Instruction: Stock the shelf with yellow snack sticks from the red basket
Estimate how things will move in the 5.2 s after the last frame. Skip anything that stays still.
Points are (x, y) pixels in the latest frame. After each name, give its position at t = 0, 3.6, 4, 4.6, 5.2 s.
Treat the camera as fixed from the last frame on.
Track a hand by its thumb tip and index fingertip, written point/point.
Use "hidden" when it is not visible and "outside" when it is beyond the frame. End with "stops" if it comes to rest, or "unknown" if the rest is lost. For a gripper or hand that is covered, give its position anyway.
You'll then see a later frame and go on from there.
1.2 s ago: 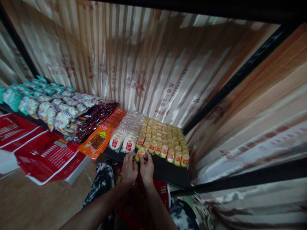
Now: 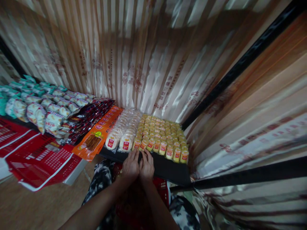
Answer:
yellow snack packet with red label: hidden (138, 183) (144, 176) (153, 157) (151, 150)
left hand: (137, 162)/(140, 152) (132, 189)/(136, 182) (140, 184)/(145, 175) (147, 164)/(149, 154) (147, 154)/(148, 148)
right hand: (144, 161)/(141, 151) (136, 194)/(134, 194) unknown

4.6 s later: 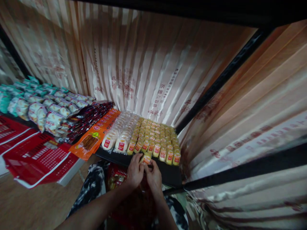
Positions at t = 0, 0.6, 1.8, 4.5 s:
yellow snack packet with red label: (147, 158) (145, 150) stops
left hand: (140, 164)/(143, 155) (141, 154)/(142, 149) (141, 158)/(145, 152) (118, 184)/(119, 182)
right hand: (146, 163)/(147, 161) (145, 154)/(147, 152) (146, 153)/(148, 153) unknown

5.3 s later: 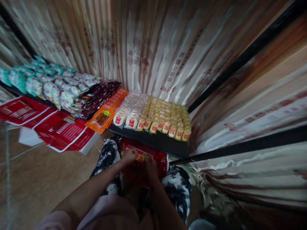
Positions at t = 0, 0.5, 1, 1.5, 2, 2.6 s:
yellow snack packet with red label: (140, 158) (142, 158) (146, 155) (164, 137) (163, 128) (162, 128)
left hand: (135, 153)/(137, 156) (138, 155)/(140, 153) (145, 150)/(149, 145) (154, 143)/(158, 139) (155, 141)/(161, 136) (156, 139)/(161, 134)

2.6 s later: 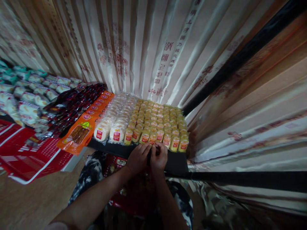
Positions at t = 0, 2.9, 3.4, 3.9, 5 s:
yellow snack packet with red label: hidden hidden (131, 180) (133, 182) (160, 146)
left hand: (147, 155)/(152, 147) (122, 180)/(128, 177) (130, 183)/(132, 176) (132, 176)/(133, 175) (155, 164)/(162, 156)
right hand: (155, 146)/(156, 143) (125, 177)/(123, 175) (133, 181)/(130, 181) (138, 186)/(135, 182) (162, 151)/(164, 148)

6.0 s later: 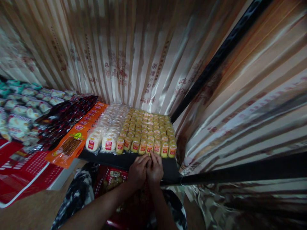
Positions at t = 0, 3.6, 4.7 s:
left hand: (145, 166)/(151, 158) (124, 201)/(126, 193) (123, 200)/(127, 194)
right hand: (151, 160)/(150, 152) (130, 199)/(134, 193) (135, 195)/(138, 191)

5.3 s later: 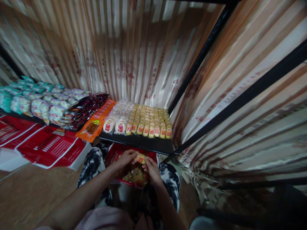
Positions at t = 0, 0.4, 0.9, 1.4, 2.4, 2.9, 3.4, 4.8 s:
yellow snack packet with red label: (141, 158) (144, 154) (156, 142) (160, 133) (158, 132) stops
left hand: (139, 152)/(138, 156) (143, 153)/(143, 150) (154, 142)/(155, 137) (160, 133)/(160, 129) (155, 139)/(159, 136) (145, 143)/(149, 140) (149, 140)/(153, 134) (146, 139)/(149, 131)
right hand: (144, 158)/(143, 159) (150, 154)/(150, 154) (158, 148)/(157, 144) (160, 141)/(159, 137) (159, 141)/(158, 137) (160, 139)/(158, 136) (158, 136)/(157, 133) (155, 137)/(157, 133)

